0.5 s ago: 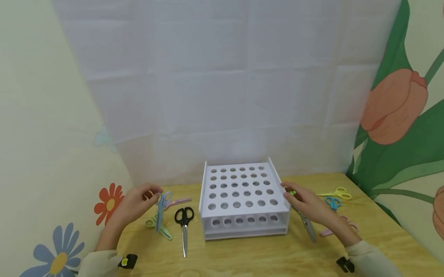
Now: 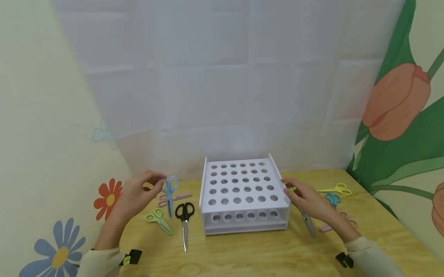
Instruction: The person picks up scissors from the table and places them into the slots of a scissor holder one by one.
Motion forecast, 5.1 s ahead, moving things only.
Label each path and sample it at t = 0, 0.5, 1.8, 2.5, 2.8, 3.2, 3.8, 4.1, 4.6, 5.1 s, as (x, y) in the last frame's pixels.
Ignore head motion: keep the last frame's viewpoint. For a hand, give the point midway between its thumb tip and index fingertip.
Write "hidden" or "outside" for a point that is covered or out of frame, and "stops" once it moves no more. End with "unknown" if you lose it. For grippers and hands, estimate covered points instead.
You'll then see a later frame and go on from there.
light blue scissors: (169, 193) (171, 185) (180, 178) (192, 176) (199, 176) (202, 176) (210, 181) (211, 184) (212, 188) (212, 188)
left hand: (157, 182) (154, 174) (160, 171) (170, 169) (179, 169) (184, 170) (197, 179) (198, 181) (199, 185) (200, 186)

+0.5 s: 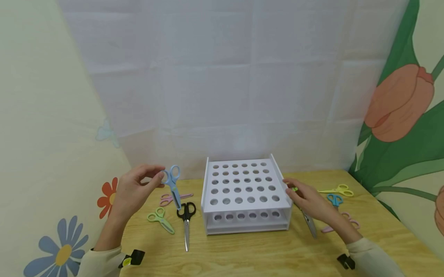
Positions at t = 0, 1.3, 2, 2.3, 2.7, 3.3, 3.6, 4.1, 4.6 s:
light blue scissors: (173, 185) (182, 177) (194, 175) (201, 176) (204, 176) (212, 181) (213, 184) (213, 188) (214, 188)
left hand: (156, 174) (162, 170) (172, 169) (181, 169) (186, 170) (199, 178) (200, 181) (201, 185) (201, 185)

